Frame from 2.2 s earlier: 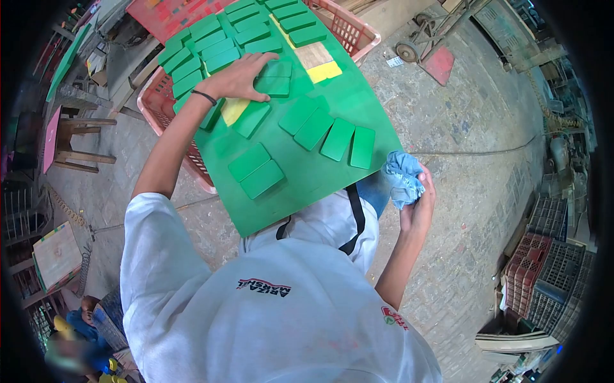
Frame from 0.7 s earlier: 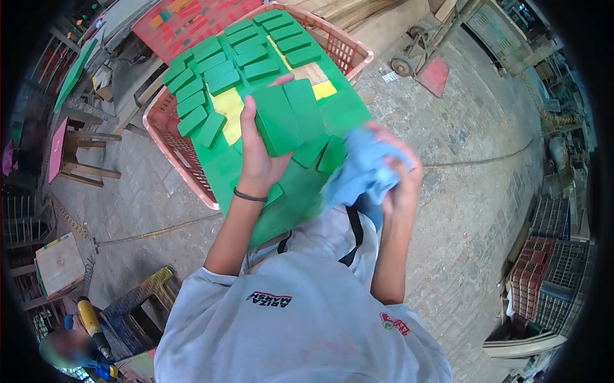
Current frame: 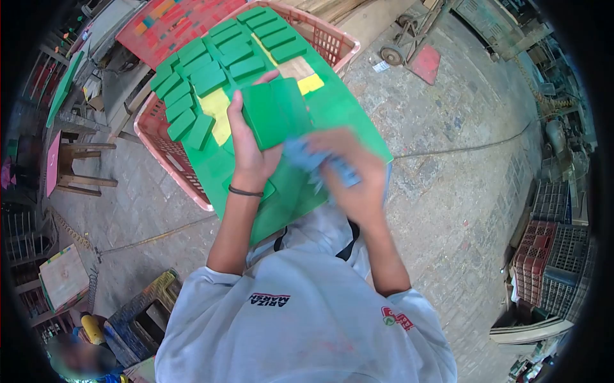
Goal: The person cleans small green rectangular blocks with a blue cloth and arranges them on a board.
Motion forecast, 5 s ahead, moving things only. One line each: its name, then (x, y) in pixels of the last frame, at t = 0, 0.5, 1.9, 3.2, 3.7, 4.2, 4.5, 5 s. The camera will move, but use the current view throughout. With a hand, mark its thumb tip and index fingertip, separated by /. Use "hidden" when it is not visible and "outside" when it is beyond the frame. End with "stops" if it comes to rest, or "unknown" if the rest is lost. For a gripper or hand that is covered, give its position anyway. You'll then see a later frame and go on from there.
blue cloth: (319, 161) (307, 151) (291, 190) (387, 181) (391, 180) (389, 179) (392, 180) (400, 187)
pair of green blocks: (275, 112) (269, 121) (237, 95) (277, 89) (273, 91) stops
left hand: (239, 90)/(281, 73) (236, 100)/(277, 87) (205, 78)/(239, 68) (282, 87)/(270, 75) (257, 91)/(251, 87) (253, 109)/(251, 98) (242, 73)/(239, 57) (194, 138)/(172, 110)
right hand: (318, 168)/(311, 137) (311, 164)/(300, 128) (309, 195)/(292, 183) (403, 180)/(396, 169) (406, 177)/(399, 168) (404, 176)/(397, 167) (409, 177)/(402, 167) (416, 183)/(411, 174)

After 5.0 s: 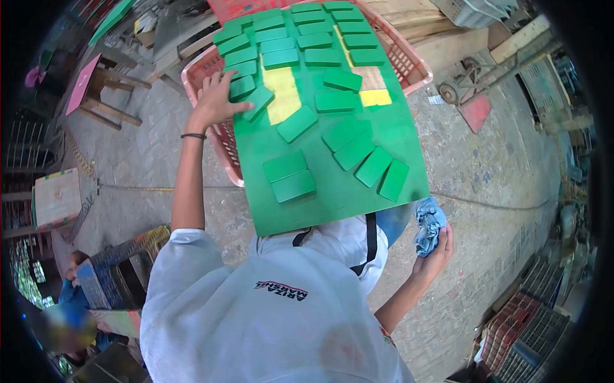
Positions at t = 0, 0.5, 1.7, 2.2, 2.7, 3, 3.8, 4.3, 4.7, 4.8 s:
blue cloth: (429, 225) (424, 213) (427, 216) (426, 215) (431, 212) (428, 208) (315, 133) (310, 152) (309, 121) (337, 169)
pair of green blocks: (249, 96) (253, 95) (261, 104) (261, 107) (260, 108) (258, 107) (290, 102) (292, 99) (303, 93) (295, 112)
left hand: (248, 108)/(234, 71) (256, 113)/(236, 81) (255, 122)/(268, 81) (260, 128)/(249, 90) (260, 130)/(239, 90) (258, 126)/(235, 82) (266, 96)/(297, 75) (271, 88)/(307, 79) (283, 94)/(305, 87) (275, 96)/(305, 86)
right hand: (444, 227)/(441, 217) (440, 214)/(437, 202) (443, 218)/(440, 207) (442, 216)/(438, 206) (443, 217)/(444, 199) (440, 209)/(439, 196) (320, 163)/(315, 143) (325, 168)/(317, 142) (307, 161)/(301, 134) (350, 180)/(340, 154)

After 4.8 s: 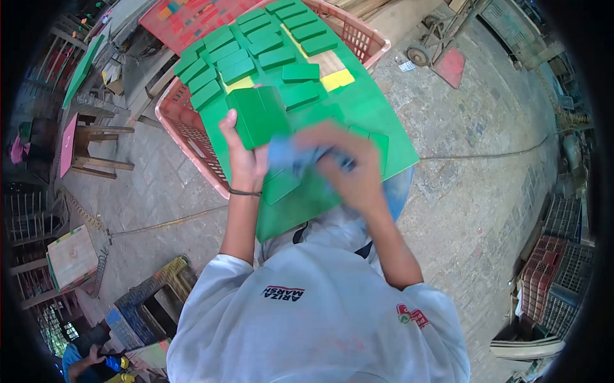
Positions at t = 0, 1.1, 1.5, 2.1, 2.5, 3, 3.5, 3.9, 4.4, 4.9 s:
blue cloth: (299, 156) (276, 96) (261, 123) (387, 154) (406, 168) (425, 173) (423, 174) (425, 174) (420, 172) (427, 179)
pair of green blocks: (259, 116) (267, 91) (255, 106) (233, 103) (240, 126) stops
left hand: (228, 107)/(258, 89) (239, 94)/(268, 80) (226, 108)/(255, 92) (241, 105)/(212, 91) (242, 138)/(215, 116) (208, 104)/(194, 75) (205, 103)/(190, 75) (209, 102)/(191, 77) (220, 80)/(195, 73) (220, 73)/(199, 71)
right hand: (316, 163)/(297, 142) (289, 118)/(269, 100) (276, 144)/(256, 129) (402, 150)/(395, 136) (419, 165)/(415, 151) (439, 171)/(434, 156) (437, 172)/(432, 158) (439, 172)/(434, 157) (436, 167)/(433, 155) (441, 176)/(438, 162)

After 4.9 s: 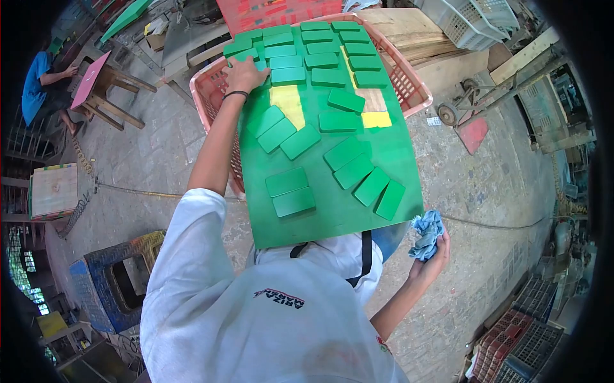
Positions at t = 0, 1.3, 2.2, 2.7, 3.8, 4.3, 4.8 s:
blue cloth: (427, 235) (428, 232) (406, 212) (359, 113) (330, 136) (325, 159) (327, 172)
pair of green blocks: (255, 72) (253, 76) (242, 78) (328, 136) (312, 109) (298, 115) (294, 121)
left hand: (269, 71)/(249, 60) (244, 96)/(246, 60) (222, 87)/(226, 37) (317, 110)/(334, 85) (287, 93)/(331, 86) (274, 95)/(311, 87) (266, 99)/(304, 89)
right hand: (440, 236)/(441, 223) (440, 233)/(441, 220) (431, 210)/(418, 190) (362, 105)/(371, 76) (325, 160)/(327, 134) (338, 171)/(334, 147) (345, 184)/(337, 158)

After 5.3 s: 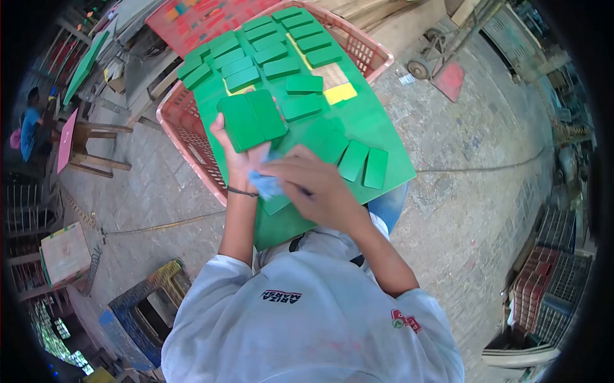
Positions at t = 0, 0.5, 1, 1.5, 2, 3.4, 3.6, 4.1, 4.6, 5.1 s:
blue cloth: (269, 180) (314, 180) (354, 157) (378, 145) (398, 135) hidden hidden hidden hidden hidden
pair of green blocks: (252, 120) (250, 124) (329, 139) (356, 103) (357, 104) hidden hidden hidden hidden hidden
pair of green blocks: (319, 50) (319, 50) (319, 50) (319, 50) (320, 47) (351, 124) (353, 124) (350, 127) (343, 130) (342, 132)
left hand: (217, 112)/(254, 89) (225, 119)/(242, 96) (335, 150)/(321, 107) (290, 76)/(284, 68) (327, 66)/(319, 36) (311, 110)/(354, 108) (313, 111)/(354, 110) (323, 116)/(353, 113) (307, 118)/(342, 115) (307, 120)/(343, 120)
right hand: (288, 185)/(263, 167) (326, 181)/(315, 156) (330, 177)/(343, 134) (361, 126)/(378, 92) (382, 151)/(401, 114) (351, 158)/(381, 85) (356, 162)/(378, 95) (361, 161)/(372, 96) (356, 160)/(361, 98) (352, 162)/(359, 102)

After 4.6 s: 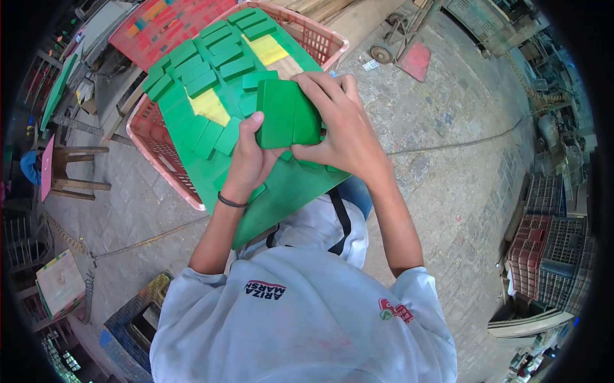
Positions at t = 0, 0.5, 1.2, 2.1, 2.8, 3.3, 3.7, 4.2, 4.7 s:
blue cloth: hidden hidden hidden hidden (327, 133) (307, 132) (311, 128) (311, 108) (333, 89)
pair of green blocks: (288, 114) (287, 117) (286, 117) (282, 119) (287, 125) (267, 110) (246, 116) (268, 135) (266, 130)
left hand: (251, 108)/(288, 101) (251, 110)/(288, 105) (249, 112)/(286, 109) (252, 115)/(288, 105) (266, 156)/(302, 87) (201, 99)/(258, 70) (192, 91)/(244, 66) (226, 87)/(276, 78) (227, 86)/(281, 82)
right hand: (305, 142)/(299, 79) (302, 145)/(298, 84) (299, 147)/(296, 86) (294, 153)/(296, 89) (304, 161)/(305, 92) (270, 151)/(301, 81) (287, 151)/(303, 92) (281, 125)/(280, 99) (316, 96)/(317, 68)

